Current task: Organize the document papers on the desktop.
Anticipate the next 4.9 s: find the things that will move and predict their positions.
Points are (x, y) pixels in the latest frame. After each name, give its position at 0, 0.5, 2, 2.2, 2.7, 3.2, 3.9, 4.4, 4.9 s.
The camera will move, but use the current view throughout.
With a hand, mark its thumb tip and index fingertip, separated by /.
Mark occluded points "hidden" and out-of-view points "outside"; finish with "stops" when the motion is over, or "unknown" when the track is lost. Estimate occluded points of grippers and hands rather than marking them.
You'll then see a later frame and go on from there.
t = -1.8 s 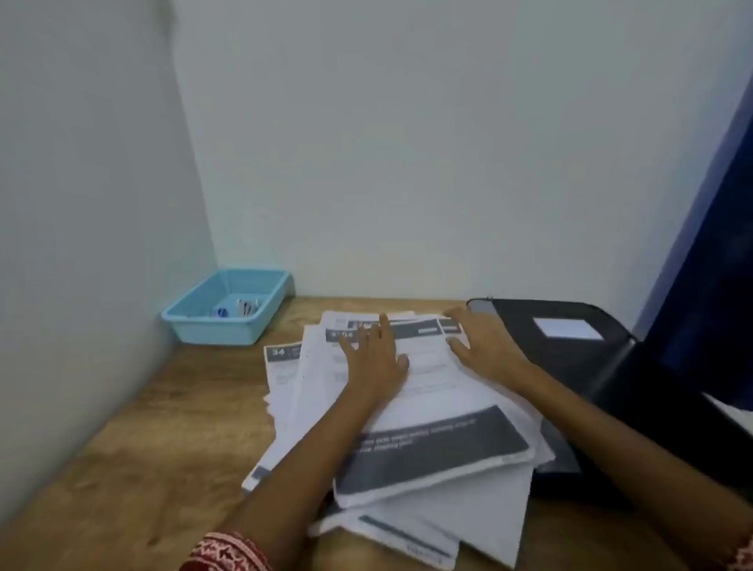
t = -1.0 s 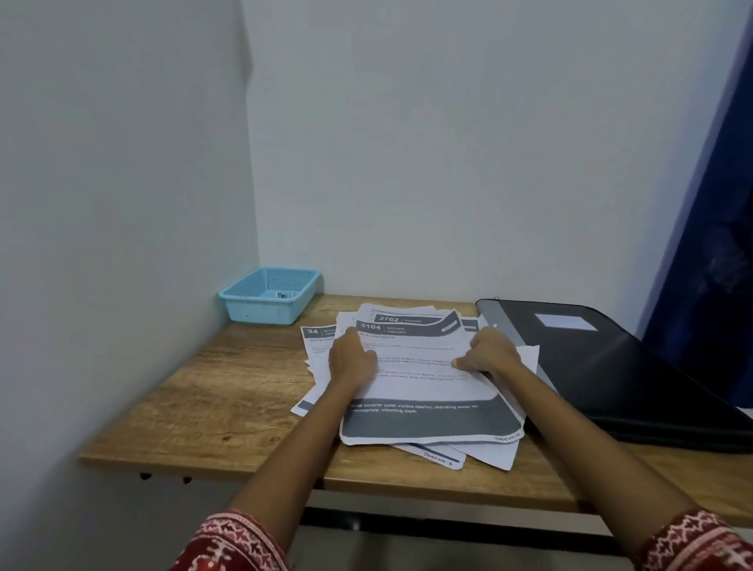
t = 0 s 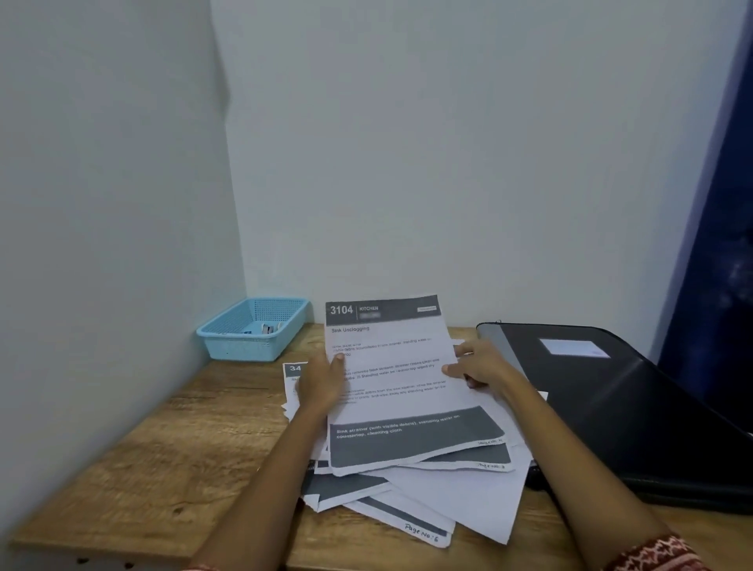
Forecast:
grey-banded sheet 3104: (398, 377) (418, 383) (283, 435) (276, 435) (197, 467) (226, 313) hidden hidden hidden
grey-banded sheet 2762: (476, 457) (468, 450) (463, 377) (472, 323) (316, 439) (249, 411) (239, 311) (220, 432) (196, 432)
left hand: (339, 351)/(339, 353) (346, 373)/(327, 360) (293, 426)/(243, 400) (283, 426)/(235, 401) (199, 396)/(200, 410) (172, 371)/(166, 372) (140, 357)/(129, 351) (158, 429)/(142, 403) (334, 381)/(345, 377)
right hand: (445, 373)/(451, 365) (466, 371)/(469, 370) (527, 359)/(528, 341) (531, 294)/(528, 290) (355, 393)/(373, 366) (293, 396)/(312, 377) (288, 354)/(309, 322) (231, 452)/(268, 416) (453, 395)/(492, 363)

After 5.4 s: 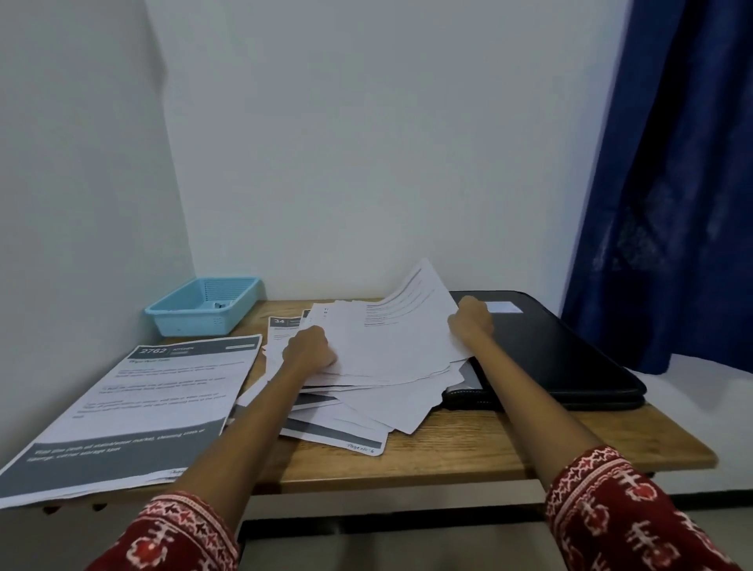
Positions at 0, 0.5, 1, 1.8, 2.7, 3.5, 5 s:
white sheet with small print: (406, 330) (500, 334) (507, 329) (534, 327) (490, 308) stops
sheet with body outline drawing: hidden (389, 331) (389, 331) (389, 331) (368, 334) (360, 333) (444, 287)
left hand: (330, 353)/(322, 343) (363, 342)/(344, 333) (388, 320)/(366, 315) (442, 333)/(443, 330) (327, 337)/(319, 332) (312, 334)/(302, 321) (378, 234)/(388, 224)
right hand: (459, 319)/(459, 319) (545, 326)/(555, 312) (460, 325)/(477, 321) (484, 326)/(504, 320) (386, 357)/(391, 347) (374, 365)/(373, 345) (470, 311)/(456, 317)

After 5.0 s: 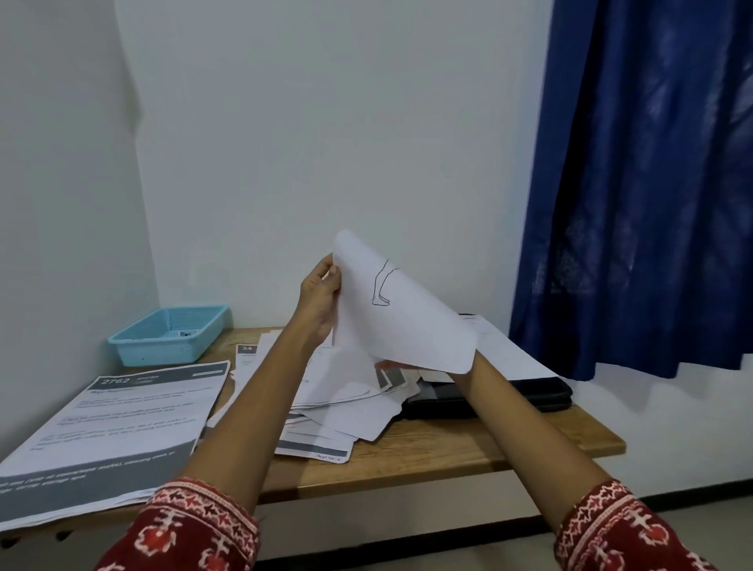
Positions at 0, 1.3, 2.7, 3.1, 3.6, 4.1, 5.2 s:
sheet with body outline drawing: (394, 306) (489, 428) stops
sheet with body outline drawing: (329, 377) (317, 363) (283, 322) (319, 284) (456, 367) (450, 375) (450, 375)
large-print bed task sheet: hidden hidden hidden (318, 378) (315, 366) (306, 364) (366, 314)
left hand: (342, 264)/(350, 255) (286, 354)/(291, 362) (224, 354)/(226, 347) (242, 356)/(240, 361) (272, 378)/(247, 367) (231, 352)/(237, 363) (236, 381)/(236, 378)
right hand: (423, 330)/(411, 336) (347, 353)/(357, 342) (337, 338)/(363, 329) (385, 302)/(388, 311) (509, 369)/(524, 349) (422, 334)/(431, 309) (400, 311)/(396, 300)

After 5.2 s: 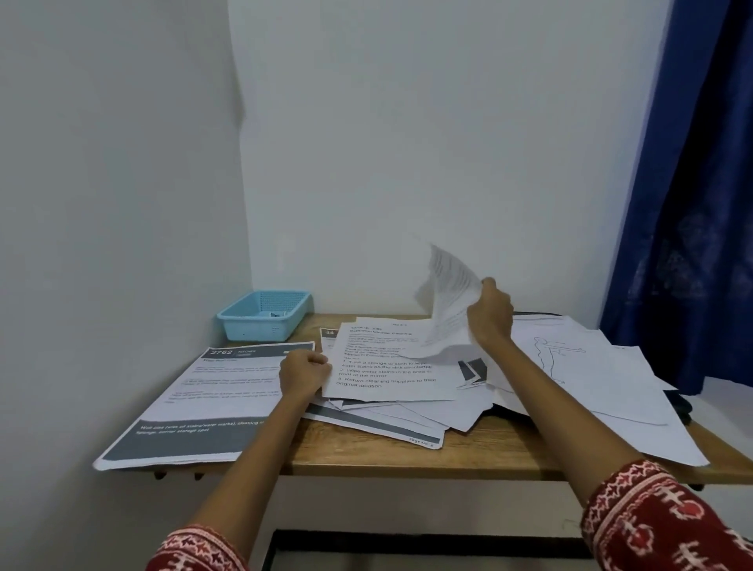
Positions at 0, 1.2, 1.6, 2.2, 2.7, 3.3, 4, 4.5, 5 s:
large-print bed task sheet: (449, 306) (273, 409) (266, 420) (267, 428) hidden hidden hidden hidden hidden
large-print bathroom task sheet: (388, 363) (397, 359) (397, 361) (302, 347) (272, 424) (272, 426) (271, 423) (265, 487) (268, 486)
task sheet with short text: hidden hidden hidden (407, 356) (413, 358) (407, 354) (407, 355) (274, 418) (278, 412)
left hand: (325, 362)/(324, 358) (221, 404)/(222, 382) (214, 428)/(225, 399) (210, 371)/(220, 389) (227, 412)/(204, 377) (229, 407)/(219, 388) (231, 409)/(220, 391) (195, 360)/(212, 384) (229, 409)/(205, 370)
right hand: (488, 305)/(483, 293) (353, 388)/(374, 360) (352, 391)/(366, 375) (267, 378)/(275, 360) (340, 356)/(355, 346) (361, 372)/(384, 369) (391, 354)/(388, 365) (248, 416)/(268, 426) (363, 370)/(391, 366)

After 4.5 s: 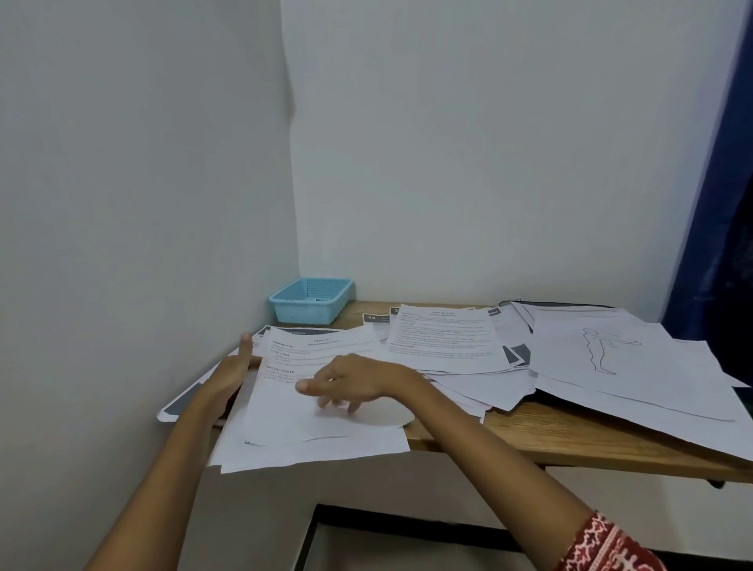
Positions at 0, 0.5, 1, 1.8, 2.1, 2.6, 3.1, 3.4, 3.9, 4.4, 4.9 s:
task sheet with short text: (324, 383) (326, 383) (323, 384) (324, 386) (301, 413) hidden hidden hidden hidden hidden hidden
task sheet with dense text: (447, 339) (450, 338) (446, 339) (421, 306) (332, 341) (312, 384) (320, 358) (334, 297) (338, 316) (326, 391) (348, 391)
grey-banded sheet 2701: hidden hidden hidden (446, 335) (446, 335) (446, 335) (446, 335) (446, 335) (446, 335) (464, 331) (448, 331)
left hand: (252, 333)/(266, 357) (281, 380)/(259, 345) (277, 381)/(270, 359) (277, 381)/(270, 359) (265, 349)/(272, 365) (269, 382)/(259, 343) (265, 348)/(275, 337) (272, 275)/(283, 260) (279, 320)/(295, 309) (263, 383)/(287, 380) (316, 390)/(300, 352)
right hand: (299, 384)/(316, 396) (404, 352)/(431, 350) (401, 353)/(432, 346) (423, 304)/(425, 328) (314, 357)/(330, 367) (355, 357)/(355, 352) (351, 341)/(373, 308) (380, 284)/(398, 275) (377, 299)/(379, 291) (394, 348)/(414, 328) (409, 371)/(424, 345)

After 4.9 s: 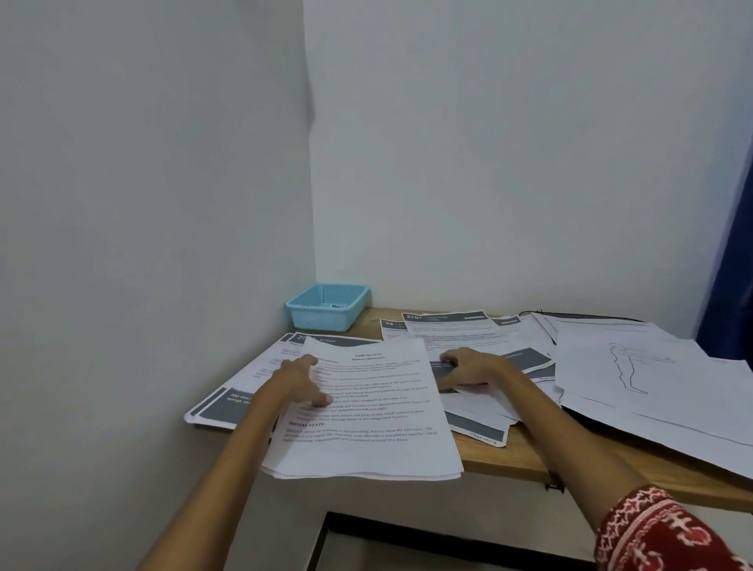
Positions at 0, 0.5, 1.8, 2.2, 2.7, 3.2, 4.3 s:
grey-banded sheet 2762: (247, 383) (280, 377) (257, 414) hidden hidden hidden hidden
task sheet with dense text: (367, 406) (367, 422) stops
grey-banded sheet 2701: (471, 345) (472, 349) (295, 356) (271, 257) (324, 244) (318, 281) (311, 383)
left hand: (331, 399)/(315, 360) (262, 387)/(237, 380) (233, 327)/(232, 306) (204, 232)/(203, 203) (265, 273)/(257, 256) (265, 307)/(251, 295) (264, 388)/(275, 369)
right hand: (426, 383)/(441, 355) (446, 364)/(446, 348) (370, 341)/(365, 346) (353, 336)/(354, 349) (354, 274)/(359, 258) (355, 295)/(363, 285) (476, 342)/(481, 348)

